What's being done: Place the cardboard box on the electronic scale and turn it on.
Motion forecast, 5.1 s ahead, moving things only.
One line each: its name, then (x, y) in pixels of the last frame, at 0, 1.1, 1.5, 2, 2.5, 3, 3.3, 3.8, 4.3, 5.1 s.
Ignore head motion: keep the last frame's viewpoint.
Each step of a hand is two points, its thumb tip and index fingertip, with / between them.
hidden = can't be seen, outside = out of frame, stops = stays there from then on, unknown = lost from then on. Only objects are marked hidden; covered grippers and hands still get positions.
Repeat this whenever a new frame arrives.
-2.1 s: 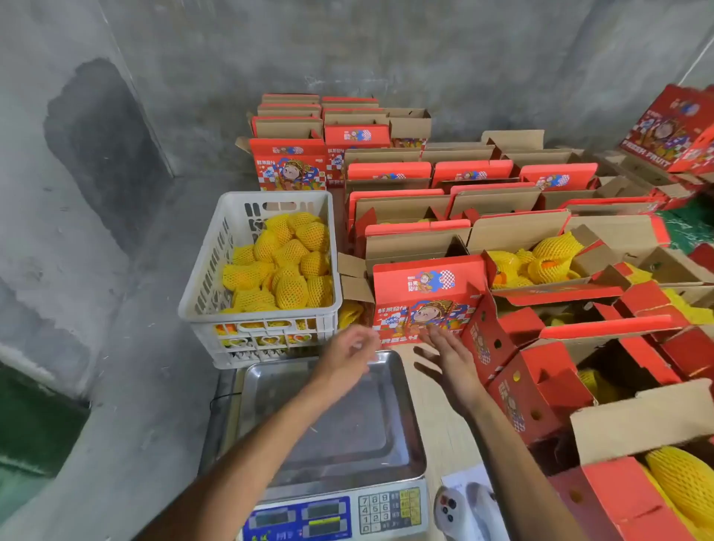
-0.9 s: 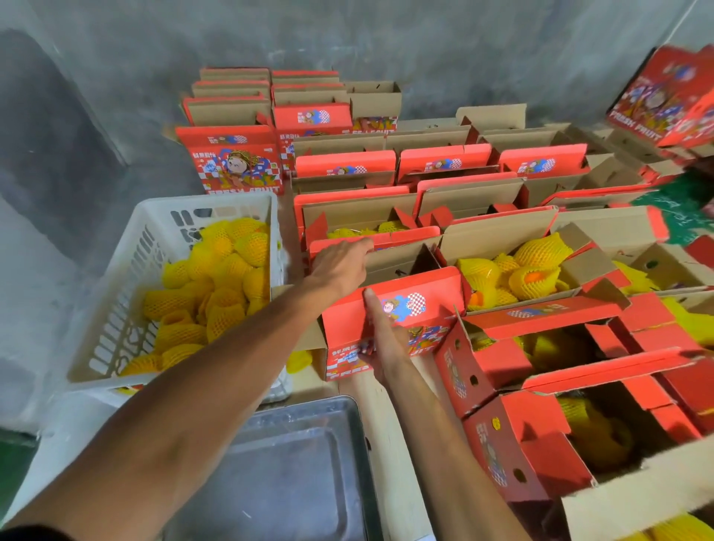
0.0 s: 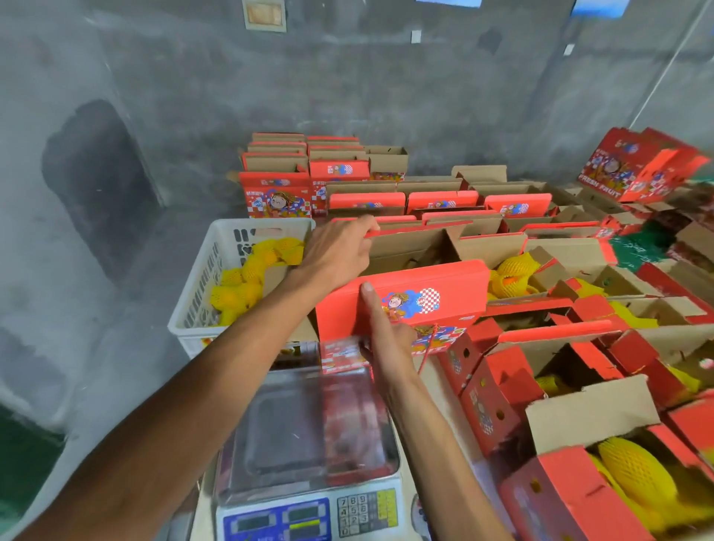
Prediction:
red cardboard fruit box: (396, 303) (306, 400) (300, 392) (296, 391) (298, 388) (305, 382) stops
left hand: (367, 238)/(376, 225) (285, 319)/(292, 315) (282, 310)/(290, 308) (280, 343)/(277, 310) (264, 387)/(268, 385) (248, 375)/(223, 341) (230, 368)/(211, 349) (161, 396)/(186, 389) (123, 439)/(180, 418) (202, 359)/(209, 344)
right hand: (363, 287)/(372, 310) (250, 383)/(281, 395) (235, 379)/(270, 391) (263, 431)/(286, 471) (282, 398)/(301, 399) (366, 359)/(382, 350) (374, 363)/(370, 354) (413, 381)/(390, 378) (433, 398)/(396, 393) (396, 345)/(396, 327)

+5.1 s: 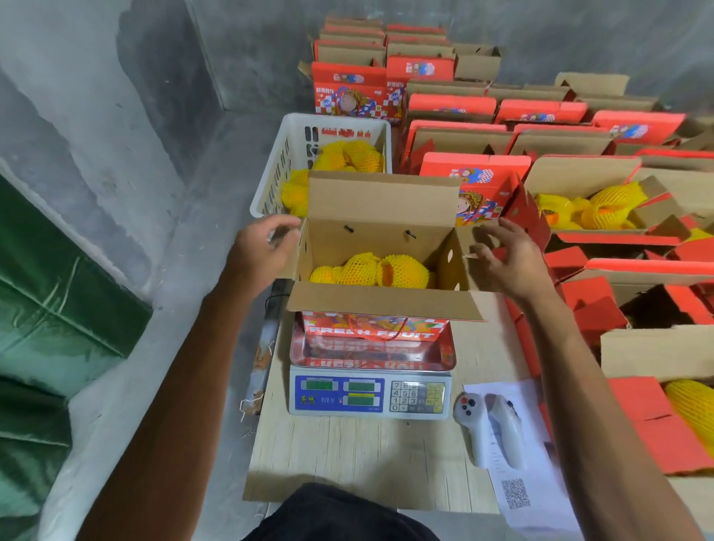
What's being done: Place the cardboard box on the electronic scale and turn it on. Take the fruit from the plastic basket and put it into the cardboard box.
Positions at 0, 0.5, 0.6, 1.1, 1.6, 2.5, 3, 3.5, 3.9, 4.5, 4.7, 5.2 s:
papaya in yellow foam net: hidden hidden hidden hidden (365, 194) (369, 122) (373, 265) (400, 282) stops
papaya in yellow foam net: hidden hidden hidden hidden (335, 197) (336, 116) (327, 201) (325, 216) (341, 225) (367, 233) (372, 230) (366, 224)
papaya in yellow foam net: hidden hidden hidden hidden (344, 217) (337, 149) (332, 241) (329, 257) (328, 256) (325, 243) (315, 237) (301, 226)
left hand: (293, 234)/(299, 222) (349, 212)/(347, 215) (346, 202)/(334, 222) (357, 195)/(345, 188) (358, 225)/(355, 199) (356, 153)/(358, 125) (350, 251)/(350, 209) (348, 267)/(348, 220) (354, 255)/(349, 214) (333, 220)/(356, 220) (315, 204)/(359, 218) (279, 197)/(343, 216)
right hand: (478, 252)/(480, 234) (430, 215)/(428, 210) (409, 206)/(415, 207) (368, 207)/(362, 200) (363, 236)/(358, 204) (365, 159)/(372, 139) (350, 258)/(372, 240) (360, 223)/(375, 250) (354, 208)/(347, 220) (365, 208)/(357, 217) (370, 206)/(359, 216) (381, 206)/(372, 225)

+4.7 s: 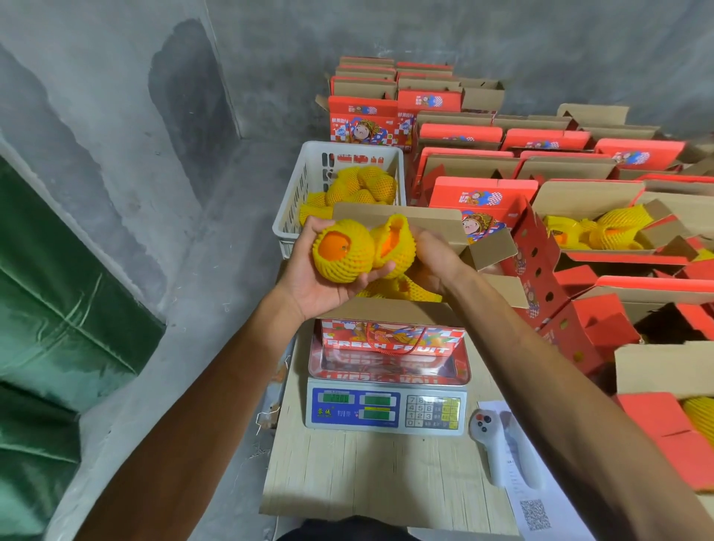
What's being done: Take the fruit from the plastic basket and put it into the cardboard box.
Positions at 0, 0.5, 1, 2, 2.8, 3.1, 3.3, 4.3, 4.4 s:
papaya in yellow foam net: (393, 245) (386, 240) (398, 264) (381, 287) hidden hidden hidden hidden hidden
papaya in yellow foam net: (343, 251) (328, 242) (359, 249) (359, 259) (362, 263) (345, 279) stops
left hand: (345, 221)/(383, 234) (309, 215)/(366, 233) (356, 223)/(386, 239) (359, 243)/(357, 237) (339, 229)/(333, 234) (336, 233)/(333, 239) (337, 233)/(335, 237) (329, 228)/(332, 231) (327, 226)/(332, 230)
right hand: (390, 224)/(379, 233) (400, 224)/(390, 242) (382, 237)/(381, 238) (398, 252)/(398, 249) (360, 271)/(373, 237) (359, 267)/(366, 241) (360, 264)/(367, 241) (359, 262)/(359, 265) (360, 264)/(364, 269)

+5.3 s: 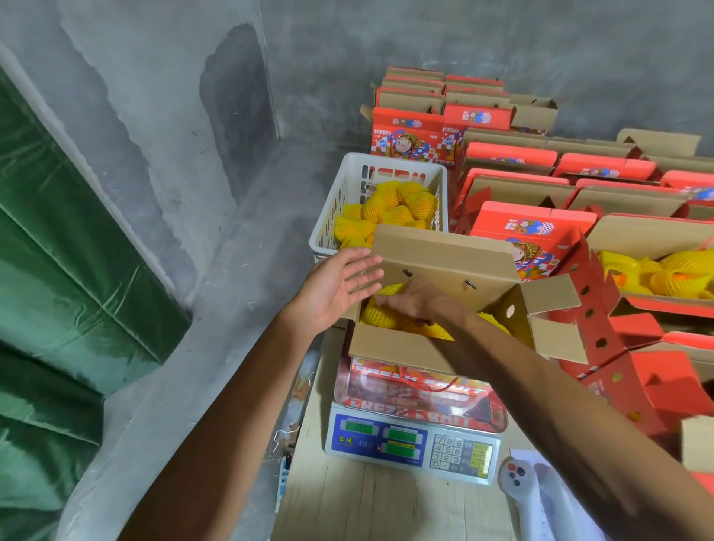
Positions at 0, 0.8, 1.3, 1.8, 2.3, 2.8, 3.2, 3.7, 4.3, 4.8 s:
papaya in yellow foam net: hidden (420, 326) (421, 308) (423, 321) (422, 315) (413, 308) (401, 258) (408, 203) (400, 240) (394, 233)
papaya in yellow foam net: hidden hidden hidden hidden hidden hidden hidden hidden (395, 211) (380, 214)
left hand: (363, 251)/(370, 254) (443, 324)/(427, 320) (448, 346)/(428, 334) (446, 325)/(422, 311) (444, 324)/(414, 309) (438, 307)/(424, 283) (418, 255)/(403, 228) (370, 195)/(359, 191) (363, 221)/(364, 215) (358, 209)/(360, 204)
right hand: (373, 298)/(402, 314) (449, 328)/(462, 321) (446, 317)/(474, 307) (444, 315)/(473, 302) (445, 294)/(463, 300) (430, 264)/(447, 294) (398, 220)/(407, 241) (394, 194)/(409, 187) (390, 243)/(400, 234) (365, 219)/(368, 195)

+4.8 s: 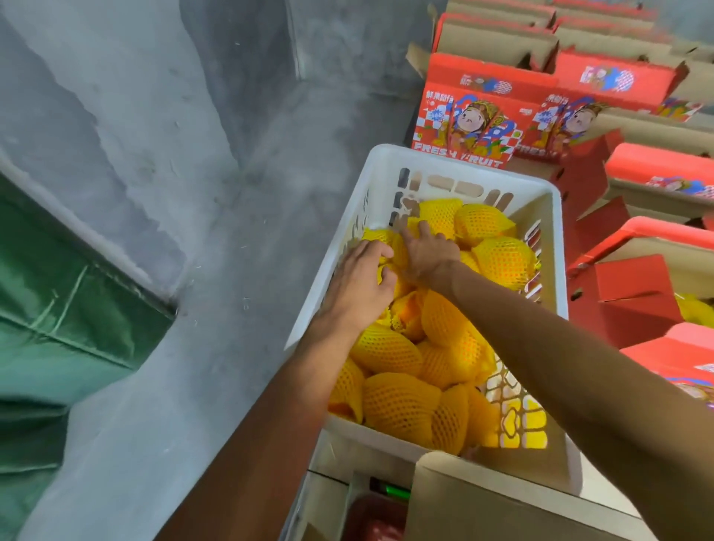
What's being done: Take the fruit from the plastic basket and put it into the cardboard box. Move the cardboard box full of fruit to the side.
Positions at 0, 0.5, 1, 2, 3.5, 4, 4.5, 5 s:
red cardboard fruit box: (513, 515) (513, 515) (513, 515) (513, 515) (513, 515) outside outside outside
papaya in yellow foam net: (422, 259) (417, 241) (444, 243) outside outside stops
left hand: (384, 269)/(389, 256) (421, 283)/(387, 232) (497, 366)/(422, 261) outside unknown
right hand: (395, 267)/(405, 221) (418, 231)/(428, 214) (474, 272)/(476, 211) unknown

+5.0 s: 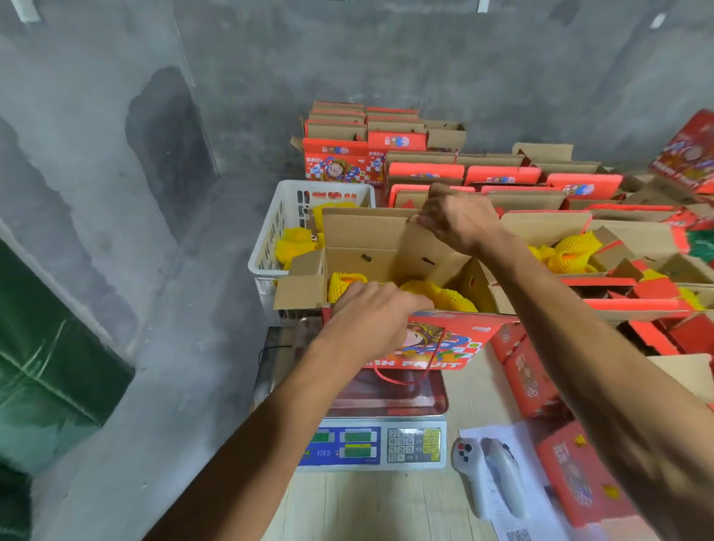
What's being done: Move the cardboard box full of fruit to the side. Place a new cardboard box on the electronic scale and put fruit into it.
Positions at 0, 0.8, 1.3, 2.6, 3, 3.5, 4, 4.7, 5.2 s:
red cardboard fruit box: (407, 299) (473, 263) (443, 254) (441, 295) (442, 301) stops
red cardboard fruit box: (430, 199) (430, 199) (430, 199) (430, 199) (446, 198) (441, 205) (443, 203) (463, 158) (442, 188)
left hand: (404, 306)/(438, 285) (482, 264)/(509, 253) (458, 244)/(479, 241) (472, 243)/(464, 250) (446, 212)/(446, 203) (446, 217)/(434, 222) (442, 221)/(436, 218) (462, 158)/(456, 159) (452, 141)/(451, 128)
right hand: (412, 215)/(424, 216) (491, 180)/(497, 184) (460, 185)/(465, 189) (450, 225)/(459, 235) (448, 199)/(446, 194) (438, 200)/(437, 196) (437, 199)/(435, 200) (470, 123)/(460, 122) (450, 107)/(431, 91)

